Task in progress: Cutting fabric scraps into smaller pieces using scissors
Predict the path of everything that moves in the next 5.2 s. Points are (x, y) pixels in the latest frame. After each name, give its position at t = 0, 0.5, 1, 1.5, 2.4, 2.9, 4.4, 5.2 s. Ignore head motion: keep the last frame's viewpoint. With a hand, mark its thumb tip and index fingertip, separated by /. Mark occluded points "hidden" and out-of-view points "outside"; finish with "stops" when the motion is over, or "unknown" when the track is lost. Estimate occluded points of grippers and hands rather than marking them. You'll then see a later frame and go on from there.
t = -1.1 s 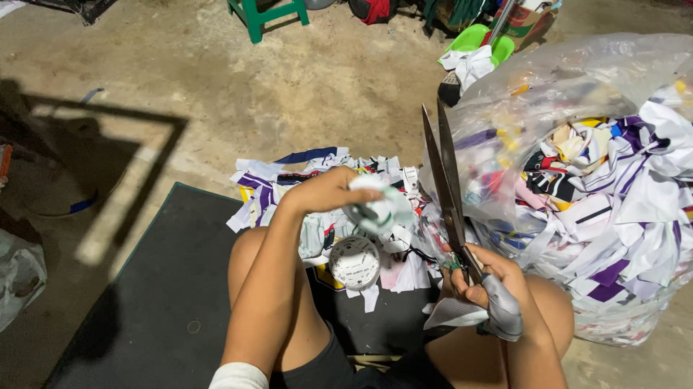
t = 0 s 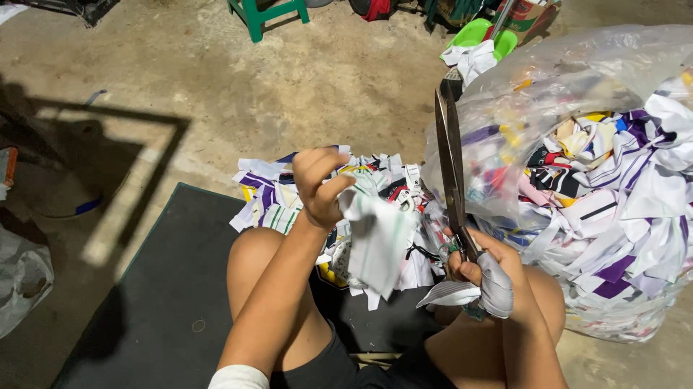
white fabric with green stripes: (377, 240) (402, 272) (378, 231) (362, 139) (343, 130) (353, 134) (360, 146) (373, 155)
large tailor's scissors: (459, 221) (473, 217) (473, 218) (459, 208) (432, 264) (430, 265) (436, 264) (435, 255)
left hand: (357, 180)/(349, 171) (385, 225)/(394, 227) (376, 207)/(372, 214) (364, 135)/(364, 129) (363, 162)/(352, 123) (366, 176)/(345, 111) (377, 192)/(363, 124) (391, 210)/(393, 147)
right hand: (464, 265)/(446, 234) (474, 258)/(459, 228) (475, 259)/(458, 228) (443, 262)/(448, 229) (459, 335)/(435, 275) (449, 328)/(426, 268) (455, 331)/(433, 269) (457, 327)/(427, 274)

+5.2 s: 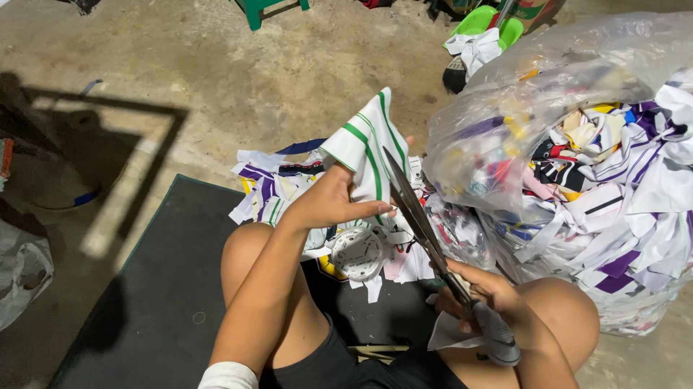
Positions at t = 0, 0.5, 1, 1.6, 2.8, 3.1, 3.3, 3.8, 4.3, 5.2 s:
white fabric with green stripes: (371, 149) (378, 152) (369, 154) (363, 149) (362, 156) (360, 154) (359, 153) (358, 152) (356, 151) (353, 155)
large tailor's scissors: (434, 252) (428, 239) (426, 236) (424, 249) (423, 246) (420, 245) (419, 245) (418, 245) (416, 244) (413, 246)
left hand: (390, 206)/(392, 140) (399, 194)/(385, 123) (379, 160)/(359, 169) (370, 156)/(363, 146) (369, 169)/(369, 155) (368, 170)/(369, 159) (367, 170)/(361, 168) (366, 169)/(369, 153) stops
right hand: (456, 327)/(426, 271) (445, 305)/(432, 256) (438, 293)/(427, 253) (435, 302)/(420, 259) (433, 291)/(421, 260) (430, 293)/(419, 262) (430, 296)/(420, 263) (428, 301)/(427, 282) (427, 303)/(437, 302) (433, 311)/(437, 305)

